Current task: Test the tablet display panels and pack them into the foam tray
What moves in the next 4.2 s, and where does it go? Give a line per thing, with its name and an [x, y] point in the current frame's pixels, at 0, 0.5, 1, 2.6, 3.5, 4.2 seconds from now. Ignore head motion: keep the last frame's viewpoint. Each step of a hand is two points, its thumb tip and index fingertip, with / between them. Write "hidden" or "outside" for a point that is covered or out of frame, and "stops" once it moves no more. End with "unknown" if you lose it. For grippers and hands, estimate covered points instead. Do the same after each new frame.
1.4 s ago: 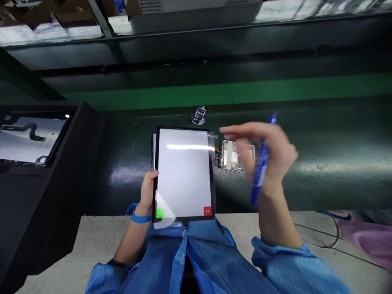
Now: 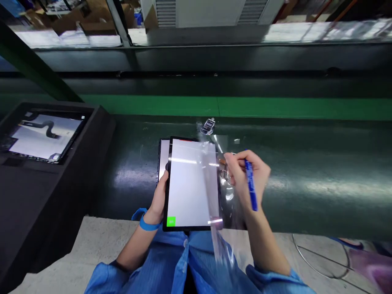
tablet display panel: [193, 183] [193, 183] [193, 184] [181, 186] [174, 189] [178, 192]
blue marker pen: [251, 185] [235, 179] [238, 182] [260, 174] [247, 206] [232, 171]
clear protective film: [219, 196] [198, 181] [197, 180] [176, 184] hidden hidden
left hand: [170, 169]/[181, 170] [168, 168]/[182, 172] [167, 170]/[181, 174] [153, 179]/[158, 183] [153, 176]/[173, 170] [205, 163]/[206, 160]
right hand: [226, 151]/[233, 163] [219, 154]/[224, 166] [221, 156]/[227, 167] [255, 161]/[249, 160] [232, 186]/[226, 189] [210, 165]/[213, 164]

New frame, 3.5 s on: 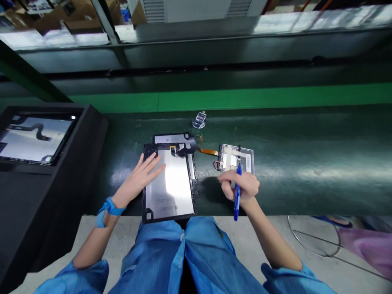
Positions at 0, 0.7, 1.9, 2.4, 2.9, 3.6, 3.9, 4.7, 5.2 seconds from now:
tablet display panel: [168, 182] [173, 185] [170, 184] [17, 160] outside [30, 198] stops
blue marker pen: [237, 192] [223, 161] [231, 154] hidden hidden [234, 154] [207, 193] [203, 186] [216, 153]
orange flex cable: [208, 152] [206, 150] [207, 144] hidden hidden [203, 149] [203, 149] [203, 149] [194, 148]
left hand: [149, 173]/[167, 165] [197, 155]/[198, 152] [170, 219]/[183, 192] outside outside [153, 183]/[156, 171] [158, 176]/[159, 162] [157, 176]/[159, 163] [175, 145]/[171, 150]
right hand: [223, 175]/[217, 178] [202, 156]/[205, 156] [209, 142]/[209, 149] unknown

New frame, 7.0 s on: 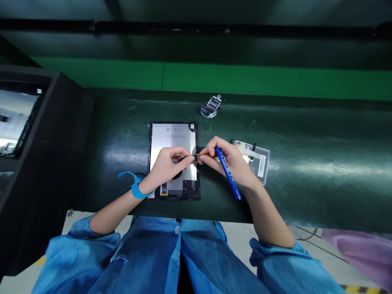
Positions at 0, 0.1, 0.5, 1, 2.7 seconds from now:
tablet display panel: [174, 159] [174, 159] [174, 159] [174, 159] [165, 172]
blue marker pen: [227, 172] [227, 172] [230, 177] [172, 213] [262, 167]
orange flex cable: [201, 155] [201, 155] [201, 164] [208, 146] [208, 146]
left hand: [195, 158]/[192, 165] [195, 159]/[192, 165] [195, 165]/[194, 170] [132, 159]/[135, 152] [139, 172]/[135, 168]
right hand: [199, 158]/[212, 157] [199, 158]/[212, 157] [198, 163]/[213, 163] [158, 212]/[159, 180] [263, 150]/[256, 149]

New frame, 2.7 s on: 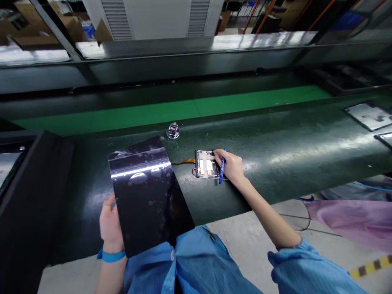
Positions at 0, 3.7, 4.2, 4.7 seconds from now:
tablet display panel: [149, 194] hidden [175, 202] hidden
blue marker pen: [222, 167] [263, 231] [190, 180] [186, 163]
clear protective film: [149, 194] [169, 235] [124, 203] [112, 184]
right hand: [217, 154]/[214, 155] [212, 233]/[211, 226] [169, 187]/[175, 164] [167, 156]/[171, 148]

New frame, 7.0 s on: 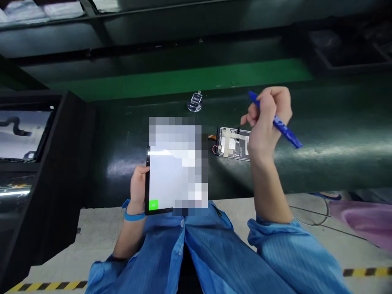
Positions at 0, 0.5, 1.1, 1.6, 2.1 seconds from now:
tablet display panel: [175, 170] [175, 167] [172, 170] [172, 170] [169, 181]
blue marker pen: [276, 121] [192, 179] [258, 140] [257, 141] [209, 176]
left hand: [150, 167]/[156, 166] [153, 167]/[159, 162] [147, 165]/[148, 170] [147, 166]/[151, 165] [149, 171]/[163, 159]
right hand: [261, 96]/[255, 101] [175, 177]/[175, 173] [248, 132]/[243, 133] [245, 132]/[237, 133] [202, 169]/[190, 171]

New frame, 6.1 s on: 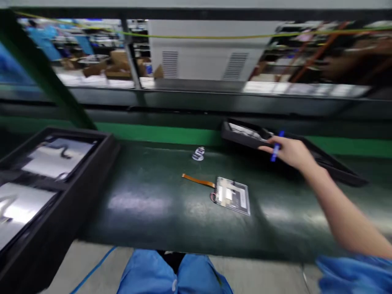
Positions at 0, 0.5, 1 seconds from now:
blue marker pen: [277, 146] [289, 183] hidden
black foam tray: [294, 152] [311, 192] hidden
right hand: [259, 140]/[269, 146] [270, 176]/[281, 183] unknown

